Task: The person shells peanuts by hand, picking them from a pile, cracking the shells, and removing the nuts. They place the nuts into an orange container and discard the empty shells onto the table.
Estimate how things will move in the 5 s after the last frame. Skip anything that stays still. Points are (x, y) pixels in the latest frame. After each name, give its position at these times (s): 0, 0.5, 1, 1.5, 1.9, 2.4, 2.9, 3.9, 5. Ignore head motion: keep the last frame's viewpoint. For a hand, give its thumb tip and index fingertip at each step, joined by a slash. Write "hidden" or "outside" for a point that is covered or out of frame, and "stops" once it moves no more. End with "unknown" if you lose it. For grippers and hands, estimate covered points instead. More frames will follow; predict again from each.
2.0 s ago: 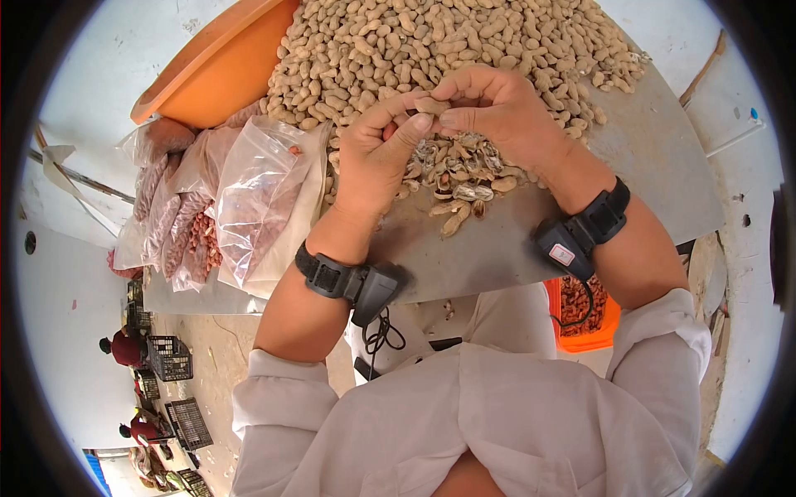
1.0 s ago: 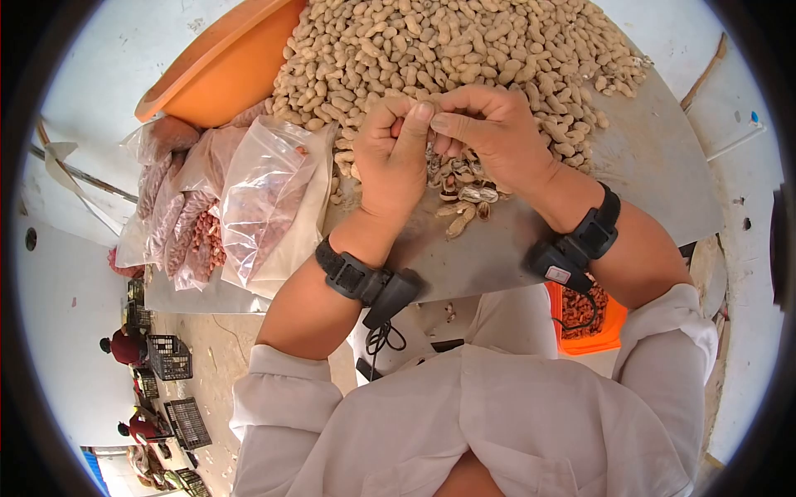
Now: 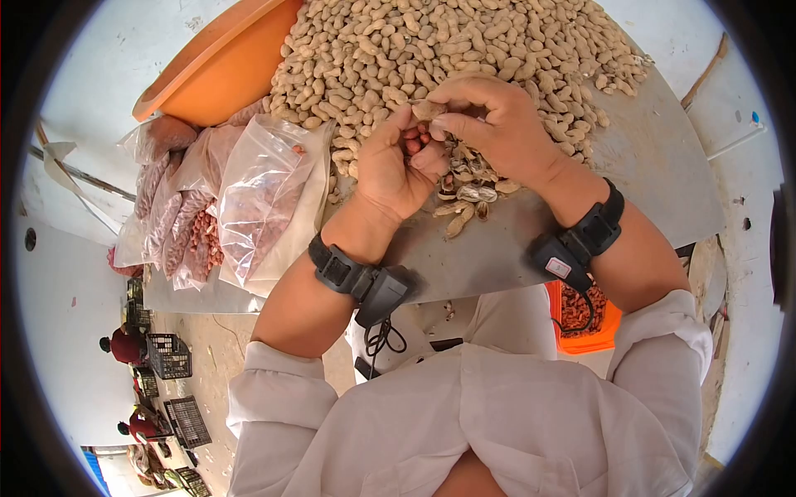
tan peanut pod: (428, 111) (428, 133) (461, 100) hidden hidden hidden hidden hidden hidden
handful of red peanut kernels: (415, 138) (410, 144) hidden hidden hidden (392, 129) (398, 129) (393, 127) (416, 142)
tan peanut pod: hidden hidden hidden hidden (406, 95) (427, 104) (430, 106) (439, 99) (441, 101)
left hand: (407, 106)/(427, 114) (402, 110)/(425, 120) (375, 96)/(392, 99) (403, 128)/(414, 110) (406, 102)/(410, 85) (431, 113)/(431, 95) (432, 111)/(439, 108) (424, 104)/(431, 97) (411, 105)/(436, 111)
right hand: (446, 121)/(436, 100) (451, 130)/(437, 115) (475, 91)/(465, 79) (476, 81)/(470, 77) (460, 90)/(451, 83) (443, 112)/(434, 108) (444, 121)/(434, 120) (455, 99)/(441, 109) (453, 104)/(444, 98)

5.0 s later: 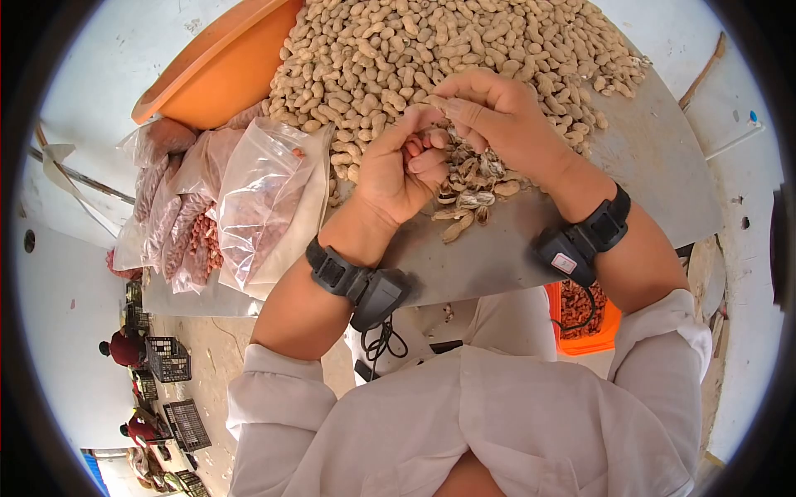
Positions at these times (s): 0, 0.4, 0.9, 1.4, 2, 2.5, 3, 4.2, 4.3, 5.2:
tan peanut pod: (440, 104) (430, 113) (445, 116) (439, 114) (434, 122) hidden hidden hidden hidden hidden
left hand: (410, 108)/(436, 115) (426, 120)/(428, 130) (450, 125)/(449, 136) (435, 119)/(446, 121) (419, 118)/(429, 122) (428, 118)/(448, 121) (379, 76)/(375, 77) (382, 152)/(404, 142) (380, 151)/(399, 144) (389, 97)/(399, 89)
right hand: (452, 107)/(443, 101) (444, 119)/(440, 114) (458, 104)/(449, 107) (455, 101)/(439, 113) (449, 119)/(436, 113) (466, 92)/(465, 90) (461, 103)/(458, 99) (462, 105)/(460, 99) (461, 106)/(460, 103) (458, 104)/(447, 101)

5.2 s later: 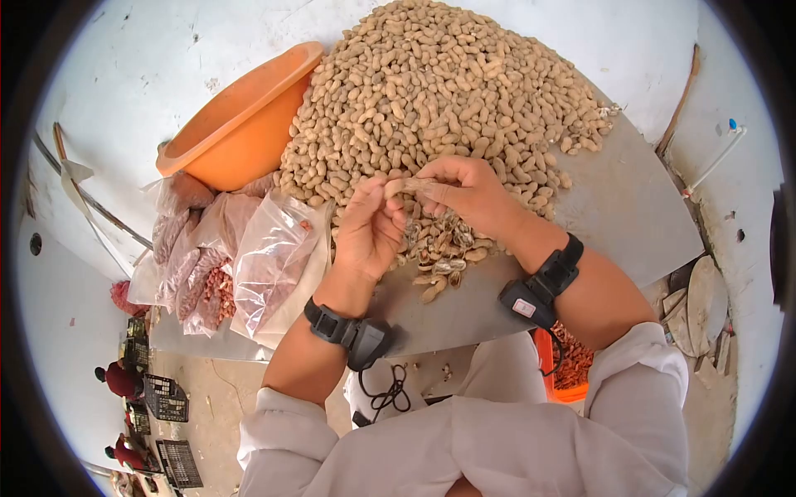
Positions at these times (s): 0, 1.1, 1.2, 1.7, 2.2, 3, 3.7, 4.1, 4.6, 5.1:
tan peanut pod: (408, 186) (409, 205) (409, 206) (407, 187) (425, 189) hidden hidden hidden hidden hidden
tan peanut pod: hidden hidden hidden hidden hidden hidden (404, 189) (415, 198) (415, 207) (412, 190)
left hand: (374, 185)/(382, 178) (408, 204)/(412, 199) (407, 203)/(412, 199) (396, 194)/(406, 191) (415, 203)/(417, 194) (385, 194)/(404, 177) (390, 198)/(406, 172) (423, 210)/(424, 197) (424, 219)/(418, 219) (413, 199)/(418, 196)
right hand: (427, 189)/(420, 186) (415, 214)/(421, 211) (414, 213)/(421, 214) (420, 189)/(414, 199) (429, 178)/(418, 188) (435, 173)/(438, 167) (413, 198)/(411, 199) (415, 193)/(408, 194) (416, 206)/(417, 205) (426, 178)/(415, 186)

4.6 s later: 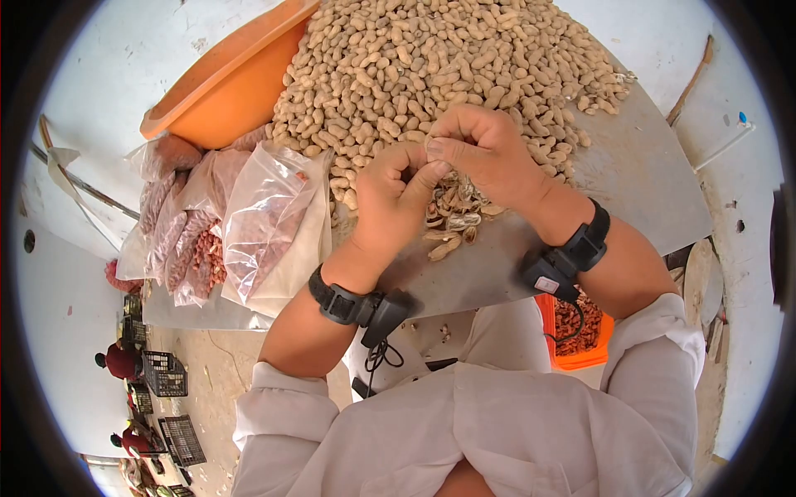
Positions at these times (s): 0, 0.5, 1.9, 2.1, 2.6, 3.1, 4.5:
tan peanut pod: (432, 150) (428, 132) hidden hidden hidden hidden hidden
tan peanut pod: hidden hidden hidden hidden hidden (387, 148) (422, 131)
left hand: (441, 165)/(434, 165) (429, 141)/(434, 139) (414, 168)/(416, 152) (373, 168)/(378, 153) (365, 193)/(376, 183) (388, 158)/(385, 157) (427, 138)/(426, 126)
right hand: (434, 148)/(434, 148) (446, 118)/(432, 126) (470, 93)/(455, 96) (480, 85)/(462, 89) (479, 83)/(461, 90) (455, 105)/(441, 104) (439, 137)/(433, 135)

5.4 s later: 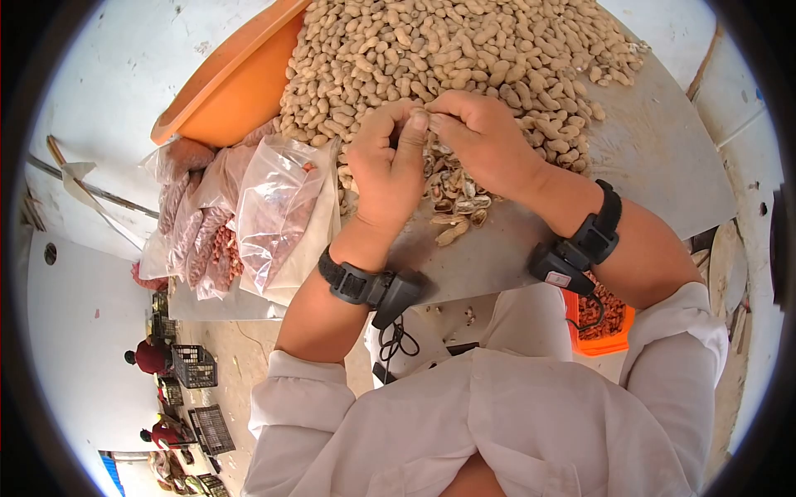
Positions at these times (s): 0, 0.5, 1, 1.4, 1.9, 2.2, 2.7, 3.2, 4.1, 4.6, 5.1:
tan peanut pod: (422, 116) (412, 114) (417, 119) (419, 110) (419, 118) (426, 117) (430, 112) (441, 101) hidden hidden hidden
tan peanut pod: hidden hidden hidden hidden hidden hidden hidden hidden hidden (398, 163) (415, 114)
left hand: (418, 117)/(416, 110) (414, 118)/(422, 113) (420, 124)/(432, 126) (418, 117)/(427, 106) (414, 126)/(425, 117) (425, 129)/(427, 119) (425, 121)/(433, 110) (432, 120)/(433, 100) (381, 196)/(387, 182) (394, 174)/(393, 160) (416, 123)/(409, 105)
right hand: (433, 121)/(434, 119) (420, 124)/(413, 121) (415, 136)/(399, 105) (431, 112)/(410, 107) (429, 121)/(409, 100) (431, 117)/(426, 113) (445, 91)/(434, 112) (449, 91)/(444, 111) (464, 67)/(449, 69) (453, 76)/(438, 81) (430, 111)/(422, 124)

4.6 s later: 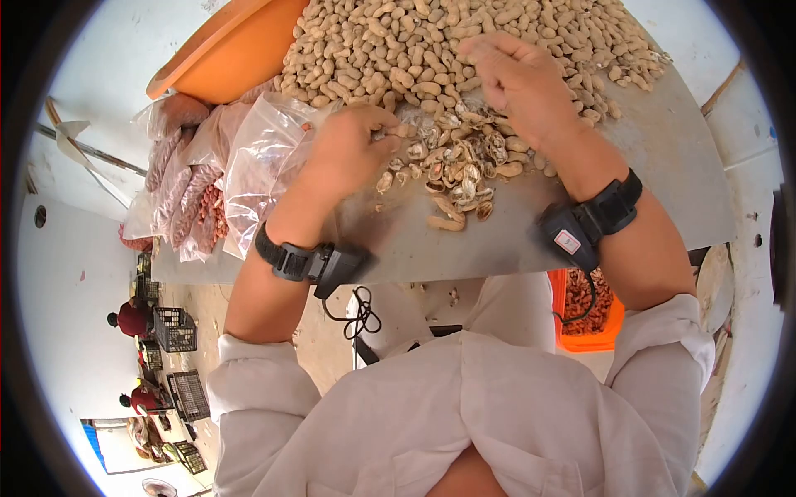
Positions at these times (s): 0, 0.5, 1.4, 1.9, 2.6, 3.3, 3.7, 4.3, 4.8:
tan peanut pod: (403, 130) (430, 80) (428, 86) (431, 91) (436, 89) (441, 78) (455, 74) hidden hidden
left hand: (397, 141)/(398, 127) (429, 90)/(423, 70) (432, 91)/(435, 76) (430, 90)/(450, 101) (421, 83)/(439, 96) (426, 81)/(440, 74) (442, 94)/(450, 73) (430, 97)/(429, 76) (404, 138)/(412, 126)
right hand: (476, 46)/(458, 50) (447, 78)/(436, 92) (441, 92)/(437, 90) (431, 100)/(418, 84) (431, 104)/(426, 83) (453, 71)/(439, 84) (468, 65)/(459, 84) (473, 57)/(471, 61) (465, 57)/(461, 64)

